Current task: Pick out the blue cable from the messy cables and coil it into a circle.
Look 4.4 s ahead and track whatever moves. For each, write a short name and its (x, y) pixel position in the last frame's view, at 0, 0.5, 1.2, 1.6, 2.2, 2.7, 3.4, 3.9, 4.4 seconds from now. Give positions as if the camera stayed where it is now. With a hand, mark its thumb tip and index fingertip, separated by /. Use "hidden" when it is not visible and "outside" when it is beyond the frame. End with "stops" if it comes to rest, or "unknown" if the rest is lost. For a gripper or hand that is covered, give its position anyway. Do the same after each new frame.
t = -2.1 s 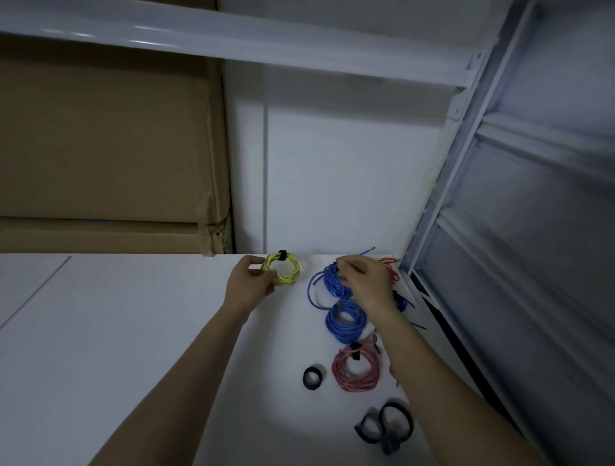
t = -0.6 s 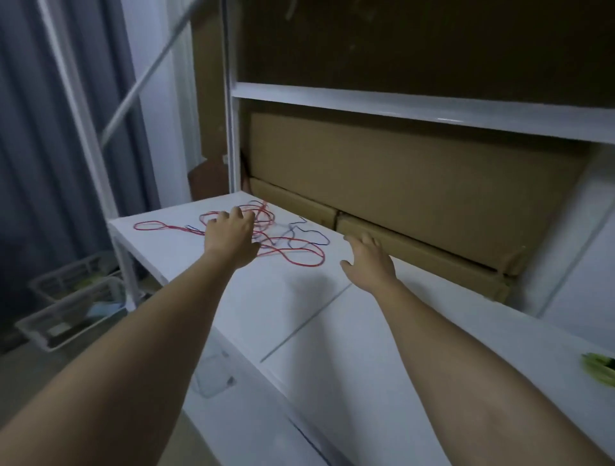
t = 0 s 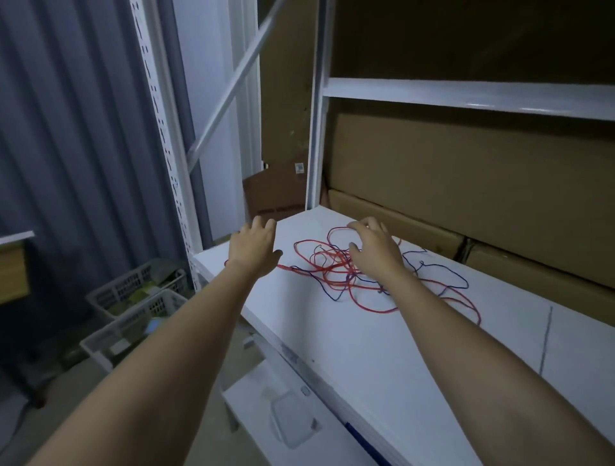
dark blue cable: (408, 274) (408, 274) (408, 274) (408, 274) (376, 291) (393, 280) (406, 288) (378, 278) (382, 282)
tangled red cables: (341, 269) (341, 269) (350, 279) (340, 275) (341, 268) stops
left hand: (284, 250)/(271, 224) (303, 212)/(302, 193) (326, 247)/(330, 248) (316, 243)/(324, 243) (292, 270)/(303, 275) (307, 228)/(310, 233) (328, 182)/(339, 181) (336, 195)/(343, 197) (340, 199)/(348, 211)
right hand: (354, 242)/(351, 222) (348, 235)/(357, 229) (357, 259)/(361, 253) (330, 250)/(332, 248) (304, 266)/(302, 265) (325, 234)/(325, 234) (332, 207)/(335, 208) (337, 203)/(336, 204) (358, 208)/(357, 212)

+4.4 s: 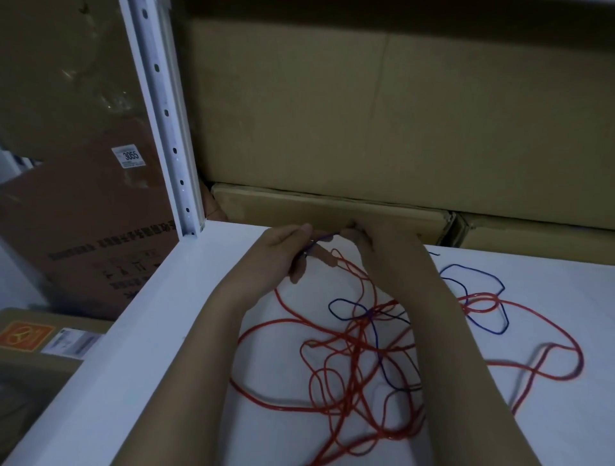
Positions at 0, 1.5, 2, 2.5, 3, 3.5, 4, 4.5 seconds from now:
dark blue cable: (375, 315) (383, 292) (289, 238) (397, 349) (297, 241) (277, 202) (358, 221) (285, 230)
left hand: (308, 221)/(333, 241) (322, 214)/(335, 261) (278, 188)/(308, 186) (311, 217)/(317, 259) (309, 200)/(328, 232) (291, 202)/(303, 208) (317, 216)/(330, 256) (295, 185)/(311, 208)
right hand: (347, 227)/(341, 234) (355, 195)/(345, 198) (287, 254)/(277, 265) (326, 224)/(326, 231) (316, 234)/(307, 257) (290, 261)/(286, 283) (327, 217)/(341, 219) (305, 233)/(299, 239)

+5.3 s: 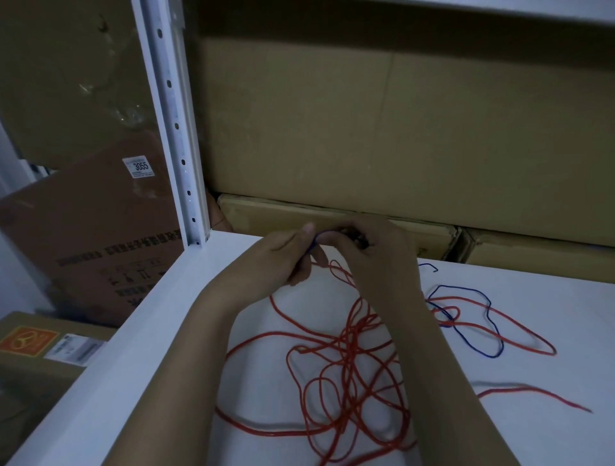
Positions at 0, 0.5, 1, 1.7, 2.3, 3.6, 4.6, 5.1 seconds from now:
dark blue cable: (312, 245) (276, 217) (272, 205) (310, 247) (296, 213) (309, 245) (305, 166) (325, 246)
left hand: (317, 218)/(316, 271) (270, 184)/(303, 197) (282, 202)/(289, 216) (319, 216)/(334, 264) (303, 204)/(326, 203) (314, 212)/(324, 252) (300, 132)/(334, 138) (361, 151)/(401, 297)
right hand: (327, 228)/(321, 232) (302, 250)/(289, 244) (305, 258)/(294, 276) (331, 228)/(322, 247) (288, 272)/(278, 291) (334, 218)/(328, 236) (313, 252)/(312, 293) (389, 170)/(375, 189)

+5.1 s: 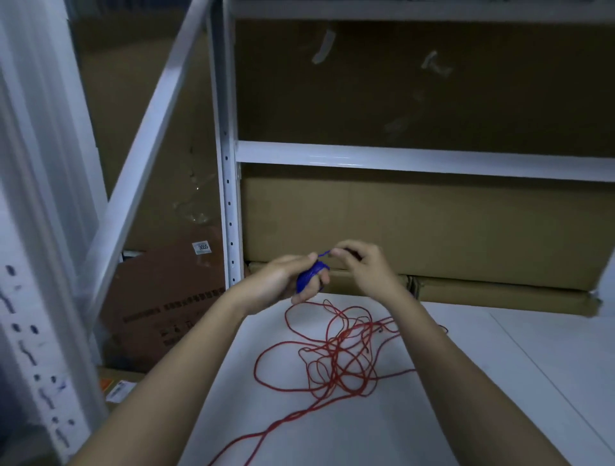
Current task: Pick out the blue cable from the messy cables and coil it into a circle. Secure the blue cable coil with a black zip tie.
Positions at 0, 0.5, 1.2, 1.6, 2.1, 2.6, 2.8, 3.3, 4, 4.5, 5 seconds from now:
dark blue cable: (310, 275) (287, 301) (279, 334) (268, 350) (271, 410) (323, 412) (394, 431) (554, 393) outside outside outside
left hand: (316, 250)/(326, 282) (295, 300)/(299, 310) (271, 309)/(287, 340) (274, 351)/(280, 362) (276, 378)/(275, 439) (323, 382)/(332, 421) (406, 416)/(423, 452) (571, 389)/(584, 418) outside outside outside
right hand: (332, 250)/(327, 257) (298, 357)/(293, 365) (294, 347)/(283, 358) (266, 417)/(257, 407) (298, 368)/(291, 371) (334, 406)/(321, 399) (407, 422)/(390, 427) (542, 393)/(530, 388) outside outside outside

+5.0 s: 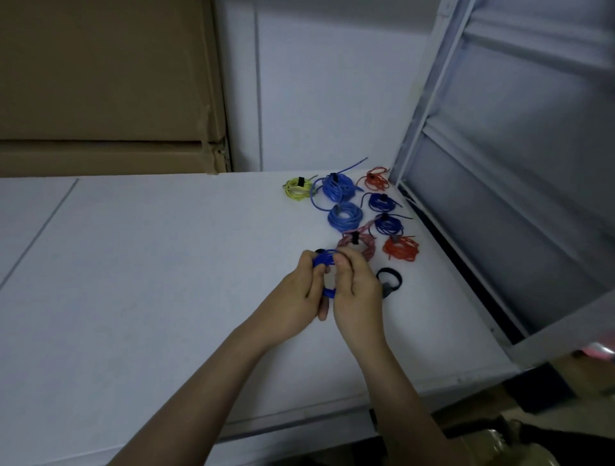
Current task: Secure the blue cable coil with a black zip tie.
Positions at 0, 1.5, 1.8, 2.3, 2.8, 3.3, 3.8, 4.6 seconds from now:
dark blue cable: (329, 273) (367, 247) (363, 242) (369, 233) (378, 223) (382, 237) (374, 239) (358, 241)
black strap tie: hidden (347, 235) (347, 223) (351, 217) (358, 230) (322, 235) (360, 246) (361, 239)
left hand: (325, 262)/(330, 273) (344, 238)/(355, 235) (339, 236)/(355, 220) (376, 224)/(358, 233) (349, 229)/(371, 238) (346, 229)/(341, 240) (338, 236)/(348, 249) (352, 234)/(355, 244)
right hand: (339, 258)/(327, 255) (365, 230)/(358, 228) (366, 224)/(347, 221) (367, 213)/(357, 212) (378, 199)/(364, 207) (376, 214)/(361, 227) (363, 215)/(354, 230) (361, 212)/(339, 225)

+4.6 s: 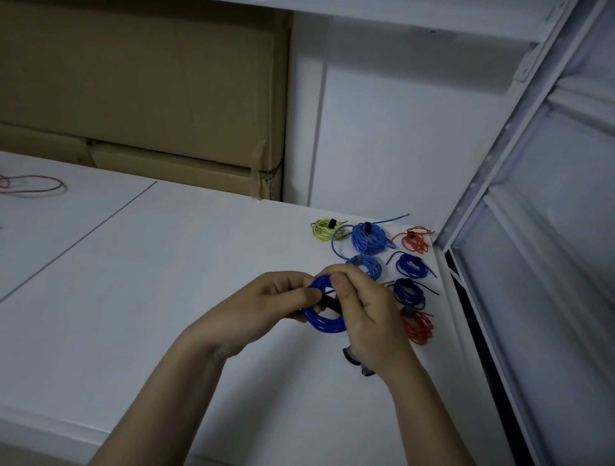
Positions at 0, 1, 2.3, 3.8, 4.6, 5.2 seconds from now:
dark blue cable: (327, 304) (324, 309) (317, 306) (339, 312) (339, 291) (324, 272)
black strap tie: (330, 303) (320, 281) (312, 269) (335, 286) (320, 274) (314, 263)
left hand: (317, 294)/(328, 305) (326, 292)/(337, 301) (313, 261)/(313, 242) (327, 291)/(331, 281) (325, 275)/(320, 278) (321, 260)/(308, 248)
right hand: (335, 274)/(314, 280) (320, 284)/(323, 278) (327, 288)/(318, 274) (344, 289)/(338, 272) (351, 279)/(340, 262) (380, 267)/(372, 260)

